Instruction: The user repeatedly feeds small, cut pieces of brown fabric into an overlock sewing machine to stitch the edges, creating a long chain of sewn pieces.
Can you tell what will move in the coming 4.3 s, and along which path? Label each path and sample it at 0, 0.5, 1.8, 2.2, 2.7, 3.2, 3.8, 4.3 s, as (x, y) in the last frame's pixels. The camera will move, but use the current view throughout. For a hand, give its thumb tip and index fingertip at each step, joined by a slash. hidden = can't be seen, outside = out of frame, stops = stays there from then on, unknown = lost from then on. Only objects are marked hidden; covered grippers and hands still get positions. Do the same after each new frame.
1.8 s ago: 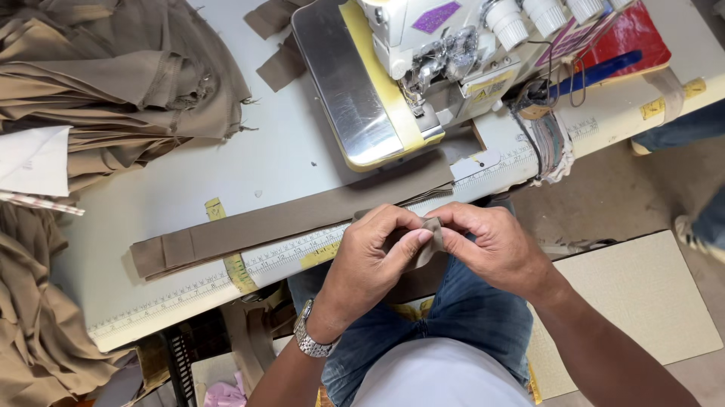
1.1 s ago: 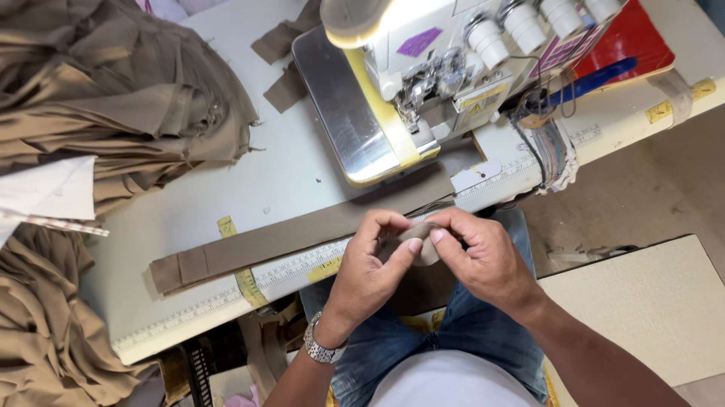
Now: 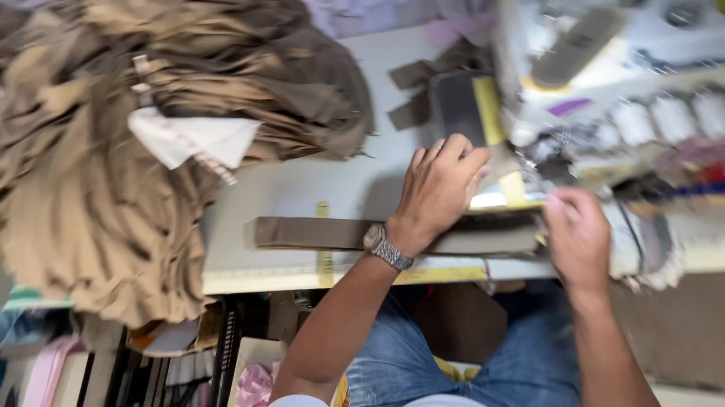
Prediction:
white cloth tag: (198, 138) (235, 127) (137, 91) (113, 99) (87, 120) (95, 119) (99, 119) (102, 119)
brown fabric strip: (501, 162) (474, 163) stops
left hand: (486, 180)/(484, 169) (195, 132)/(193, 114) (63, 69)/(55, 81) (27, 97)/(32, 101) (12, 155)/(11, 126) (27, 155)/(23, 127) (38, 149)/(33, 126) (42, 145)/(41, 119)
right hand: (554, 206)/(553, 203) (573, 212)/(574, 208) (571, 212)/(574, 209) (569, 213)/(574, 210) (574, 212)/(573, 211) (577, 208)/(576, 214) (576, 206)/(573, 210) (569, 205)/(569, 203)

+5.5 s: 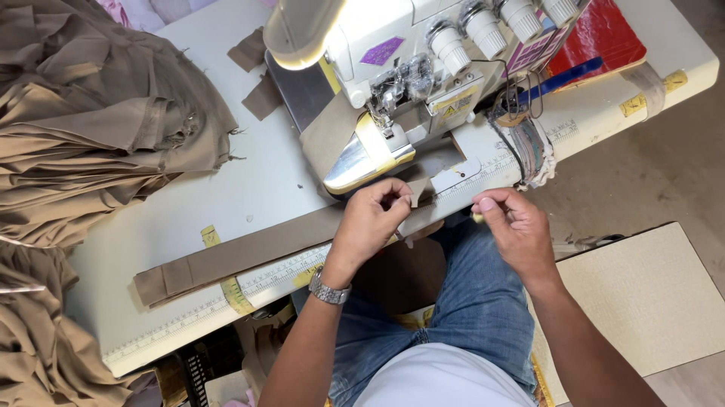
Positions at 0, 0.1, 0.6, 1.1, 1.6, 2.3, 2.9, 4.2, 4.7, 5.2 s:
brown fabric strip: (289, 237) (289, 240) (332, 228) (392, 250) (390, 276) (397, 276) (395, 261) (385, 149) (387, 146) (363, 134)
left hand: (409, 208)/(413, 207) (408, 210)/(413, 208) (172, 305)/(174, 267) (373, 267)/(376, 256) (391, 280)/(387, 272) (394, 271)/(385, 275) (383, 257)/(377, 236) (363, 154)/(376, 149) (365, 151)/(376, 148) (358, 138)/(362, 134)
right hand: (482, 206)/(471, 208) (461, 207)/(447, 209) (462, 181)/(460, 183) (406, 237)/(403, 242) (400, 255)/(396, 257) (398, 266)/(385, 270) (405, 247)/(393, 247) (414, 169)/(397, 153) (420, 174)/(399, 155) (421, 168)/(395, 145)

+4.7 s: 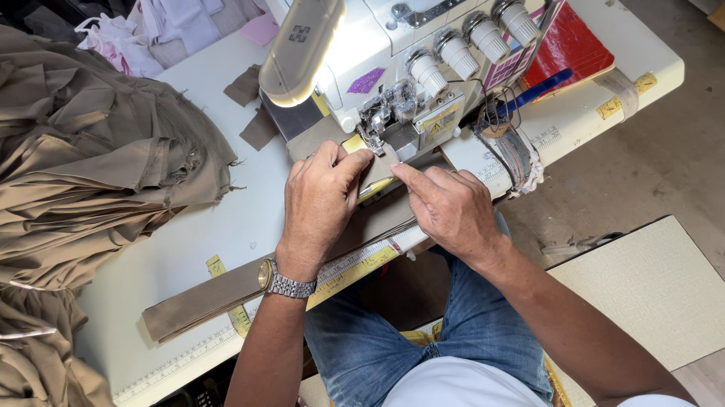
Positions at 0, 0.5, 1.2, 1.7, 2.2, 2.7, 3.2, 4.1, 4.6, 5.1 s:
brown fabric strip: (382, 165) (358, 156) (318, 149) stops
brown fabric strip: (232, 288) (232, 288) (292, 264) (288, 263) (321, 241) (348, 251) (404, 295) (390, 290) (393, 280) (380, 171)
left hand: (362, 171)/(372, 168) (354, 160)/(358, 156) (411, 219)/(409, 212) (410, 225)/(411, 219) (186, 320)/(190, 275) (316, 282)/(304, 268) (405, 291)/(411, 287) (389, 283)/(385, 291) (388, 276)/(379, 255) (359, 171)/(374, 167)
right hand: (416, 189)/(394, 172) (416, 183)/(390, 164) (448, 211)/(440, 203) (425, 214)/(420, 218) (451, 187)/(442, 187) (396, 230)/(389, 231) (392, 251)/(380, 257) (400, 278)/(387, 278) (403, 267)/(392, 268) (397, 166)/(401, 156)

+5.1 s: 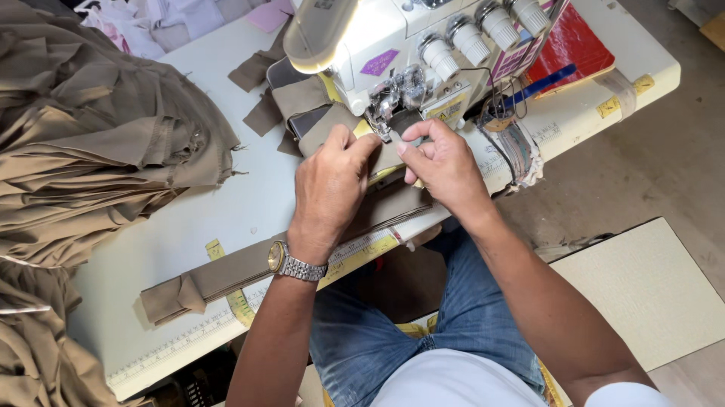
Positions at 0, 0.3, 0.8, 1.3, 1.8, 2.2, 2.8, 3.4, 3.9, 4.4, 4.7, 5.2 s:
brown fabric strip: (387, 158) (381, 157) (328, 137) stops
brown fabric strip: (238, 271) (238, 271) (238, 271) (291, 249) (345, 226) (349, 268) (422, 268) (423, 277) (412, 291) (408, 279) (400, 191) (382, 156)
left hand: (366, 158)/(381, 154) (359, 155)/(374, 151) (357, 190)/(361, 179) (413, 206)/(413, 205) (195, 303)/(206, 262) (187, 324)/(172, 311) (426, 270)/(431, 261) (413, 275)/(422, 278) (418, 279)/(409, 278) (414, 278)/(410, 263) (387, 200)/(399, 192) (360, 157)/(373, 157)
right hand: (403, 155)/(406, 146) (398, 152)/(403, 147) (477, 190)/(472, 182) (465, 197)/(456, 203) (472, 175)/(470, 180) (452, 217)/(446, 222) (434, 243)/(423, 245) (429, 268)/(422, 269) (425, 275)/(415, 276) (423, 274)/(411, 275) (419, 188)/(413, 182) (397, 155)/(403, 146)

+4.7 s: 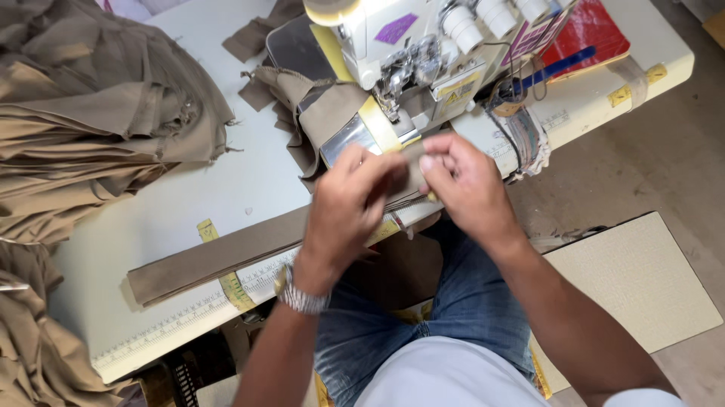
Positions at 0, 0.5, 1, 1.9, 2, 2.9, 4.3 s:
brown fabric strip: (408, 173) (389, 136) (338, 115) stops
brown fabric strip: (261, 242) (261, 242) (261, 242) (287, 231) (288, 232) (287, 234) (401, 244)
left hand: (395, 182)/(408, 174) (366, 135)/(380, 136) (333, 147)/(332, 134) (427, 191)/(425, 191) (424, 192)/(425, 194) (91, 323)/(82, 293) (397, 241)/(395, 240)
right hand: (426, 171)/(420, 165) (404, 135)/(410, 126) (463, 174)/(460, 162) (475, 185)/(467, 186) (473, 183)/(463, 187) (471, 172)/(466, 178) (411, 236)/(391, 242)

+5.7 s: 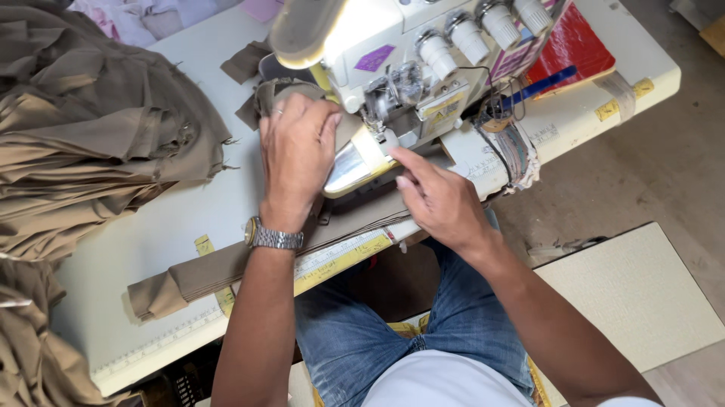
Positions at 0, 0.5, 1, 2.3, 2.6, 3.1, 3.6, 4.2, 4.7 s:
brown fabric strip: (347, 128) (317, 132) (317, 132) (317, 132) (317, 132) (317, 132) (317, 132) hidden hidden
brown fabric strip: (221, 269) (281, 246) (281, 245) (392, 273) (390, 271) (394, 201) (378, 155) (328, 139) (328, 139)
brown fabric strip: hidden hidden hidden (226, 270) (226, 270) (226, 270) (226, 270) (226, 270) (274, 253)
left hand: (337, 125)/(337, 123) (416, 212)/(408, 203) (413, 215)/(411, 207) (390, 259)/(390, 261) (385, 261)/(383, 264) (382, 200)/(388, 194) (365, 148)/(367, 150) (362, 205)/(366, 196) (416, 212)/(420, 210)
right hand: (409, 186)/(393, 159) (455, 221)/(446, 211) (424, 207)/(418, 205) (398, 256)/(386, 258) (397, 259)/(383, 264) (409, 194)/(404, 187) (395, 153)/(401, 145) (469, 201)/(462, 195) (466, 205)/(456, 207)

